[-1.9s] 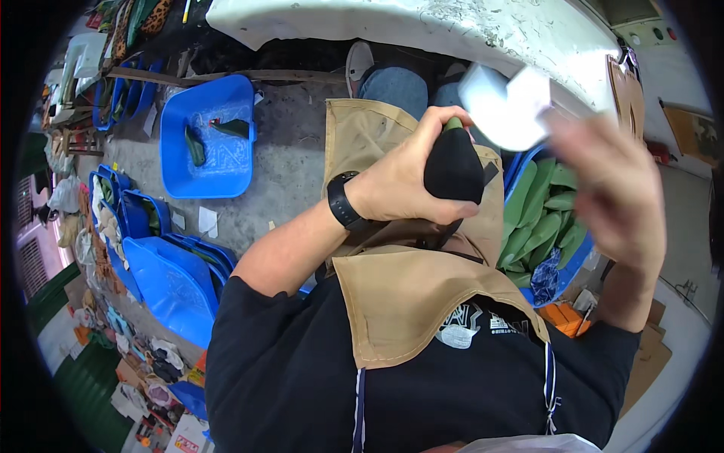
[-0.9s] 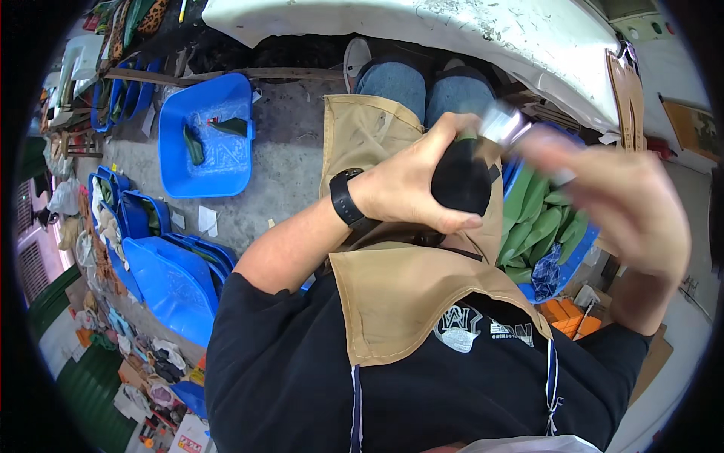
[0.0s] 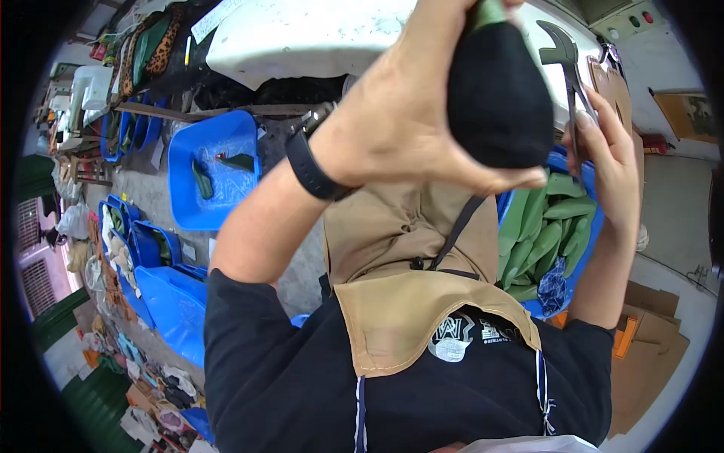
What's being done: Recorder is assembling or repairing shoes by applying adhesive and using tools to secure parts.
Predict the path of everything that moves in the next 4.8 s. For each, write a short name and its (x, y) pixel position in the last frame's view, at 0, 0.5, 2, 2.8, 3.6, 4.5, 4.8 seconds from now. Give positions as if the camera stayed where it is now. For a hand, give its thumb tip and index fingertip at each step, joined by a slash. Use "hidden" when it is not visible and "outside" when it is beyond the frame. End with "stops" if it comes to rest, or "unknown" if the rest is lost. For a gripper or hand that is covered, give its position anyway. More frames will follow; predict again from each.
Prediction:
black shoe on green last: (498, 91) (418, 17) (413, 14) (440, 7) (426, 4) outside (448, 9)
metal lasting pliers: (571, 85) (498, 17) (478, 30) (416, 2) outside outside (502, 27)
left hand: (520, 163)/outside (444, 7)/outside (424, 8)/outside (414, 39)/outside (415, 31)/outside (415, 35)/outside (460, 46)/(423, 13)
right hand: (580, 117)/(572, 82) (513, 16)/outside (493, 43)/(480, 17) (438, 31)/(422, 2) (480, 4)/outside (427, 23)/outside (514, 48)/(505, 15)

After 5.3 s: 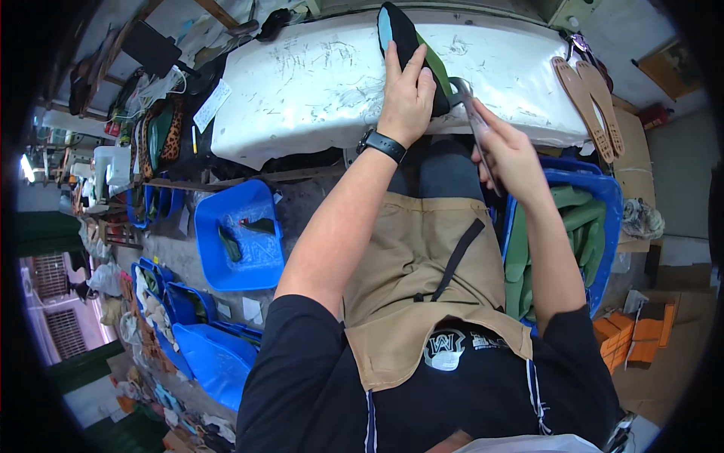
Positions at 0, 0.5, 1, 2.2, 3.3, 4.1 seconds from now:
black shoe on green last: (414, 57) (380, 67) (367, 72) (334, 69) (445, 251) (440, 245)
metal lasting pliers: (473, 122) (503, 112) (409, 124) (462, 92) stops
left hand: (430, 75)/(426, 50) (370, 90)/(359, 72) (369, 66)/(365, 45) (357, 99)/(309, 64) (466, 287)/(443, 198) (459, 280)/(437, 199)
right hand: (485, 135)/(473, 109) (510, 125)/(508, 93) (418, 140)/(405, 110) (430, 100)/(421, 41) (439, 223)/(417, 213) (442, 197)/(420, 201)

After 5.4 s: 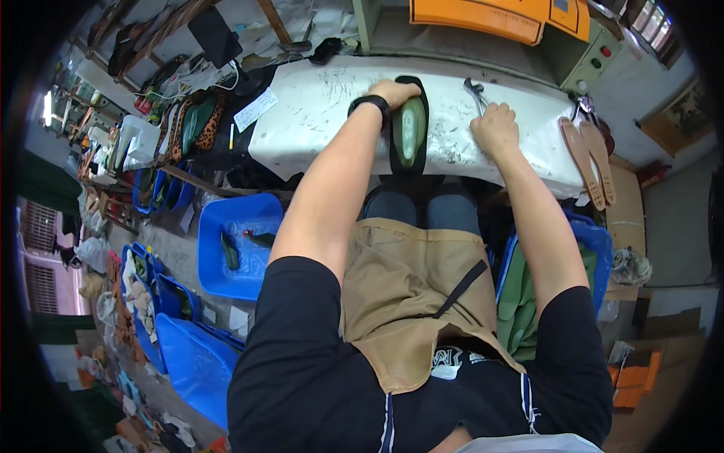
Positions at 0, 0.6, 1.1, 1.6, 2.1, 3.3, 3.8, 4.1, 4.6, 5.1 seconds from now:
black shoe on green last: (408, 127) (429, 231) (438, 246) (435, 242) (433, 233) (438, 195) (434, 197) (422, 163) (462, 22) hidden
metal lasting pliers: (477, 97) (469, 132) (464, 202) (479, 189) (486, 194) (476, 139) (466, 162) (498, 111) (494, 102) (494, 102)
left hand: (414, 86)/(388, 80) (443, 225)/(442, 218) (458, 234)/(459, 223) (451, 230)/(455, 221) (430, 236)/(437, 231) (440, 200)/(434, 187) (433, 198)/(428, 188) (418, 156)/(428, 150) (447, 105)/(456, 88) (355, 123)/(355, 118)
right hand: (479, 114)/(491, 112) (497, 159)/(473, 124) (513, 217)/(474, 193) (517, 209)/(490, 177) (496, 223)/(487, 186) (475, 176)/(472, 151) (469, 184)/(466, 160) (493, 142)/(502, 129) (561, 73)/(483, 43) unknown

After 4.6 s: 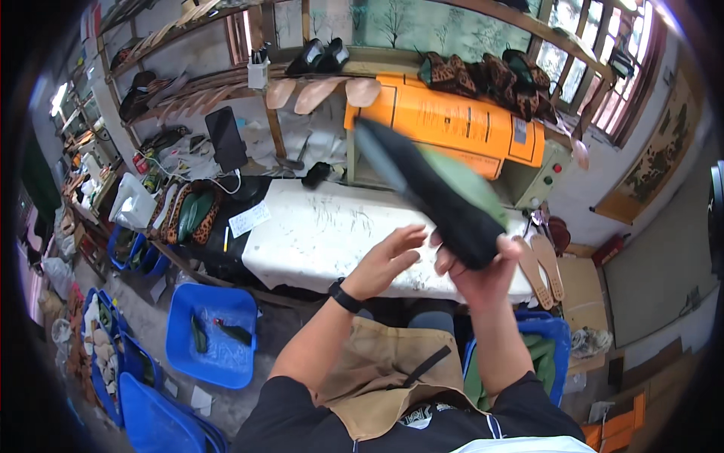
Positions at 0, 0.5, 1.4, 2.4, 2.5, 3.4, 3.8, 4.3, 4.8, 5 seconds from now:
black shoe on green last: (436, 193) outside hidden hidden hidden hidden hidden hidden hidden hidden
white and yellow pen: (225, 239) (225, 239) (225, 239) (225, 239) (225, 239) (224, 217) (226, 197) stops
handwritten paper note: (249, 219) (249, 219) (249, 219) (249, 219) (249, 219) (249, 219) (249, 219) (250, 215) (269, 206) (281, 213)
left hand: (416, 251)/(424, 233) (336, 248)/(336, 243) (338, 251)/(338, 248) (312, 195)/(303, 183) (319, 192)/(311, 182) (225, 228)/(221, 233) (229, 206)/(224, 210) (237, 219)/(229, 220) (254, 214)/(257, 217) (266, 219)/(267, 223)
right hand: (503, 233)/(449, 206) outside (343, 49)/(356, 53) (454, 248)/(461, 233) (460, 249)/(467, 235) unknown

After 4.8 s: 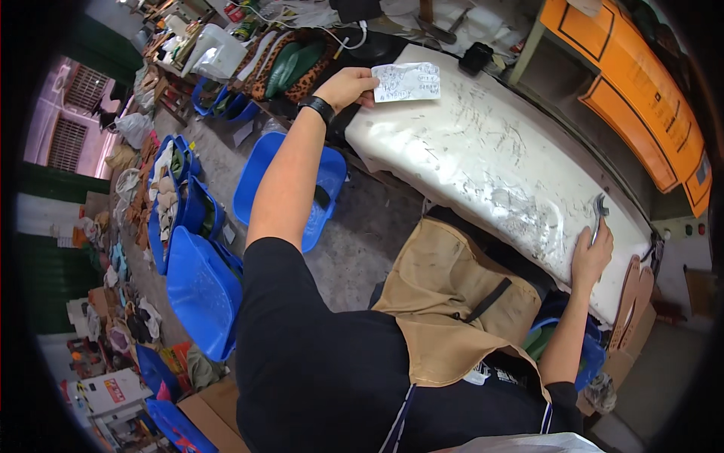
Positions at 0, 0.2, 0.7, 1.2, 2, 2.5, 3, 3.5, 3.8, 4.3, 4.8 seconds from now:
handwritten paper note: (406, 82) (420, 95) (401, 87) (369, 95) stops
left hand: (378, 81)/(381, 86) (393, 92)/(393, 97) (365, 85)/(369, 87) (344, 74)/(340, 60) (448, 156)/(452, 151) (615, 59)/(626, 55) unknown

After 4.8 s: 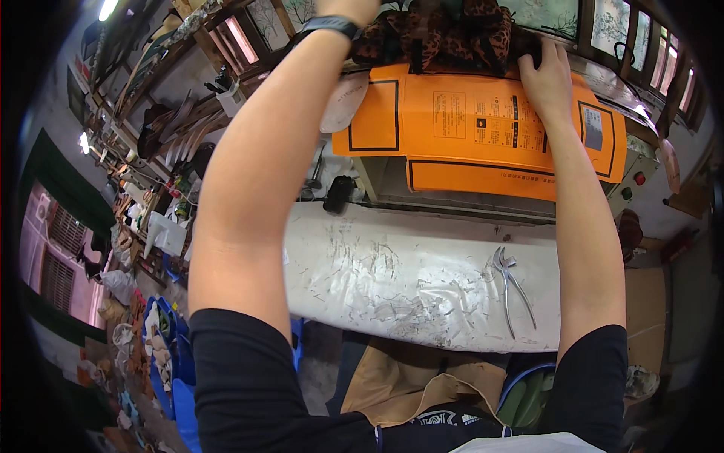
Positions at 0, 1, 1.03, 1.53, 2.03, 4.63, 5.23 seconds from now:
bunch of leopard-print shoes: (443, 39) (453, 27) (453, 27) (453, 27) (453, 27) (453, 27) hidden
left hand: outside (443, 198)/(445, 147) (425, 214)/(428, 171) (376, 287)/(378, 280) (376, 291)/(378, 285) unknown
right hand: (530, 57)/(540, 39) (549, 95)/(562, 69) (555, 100)/(569, 72) unknown

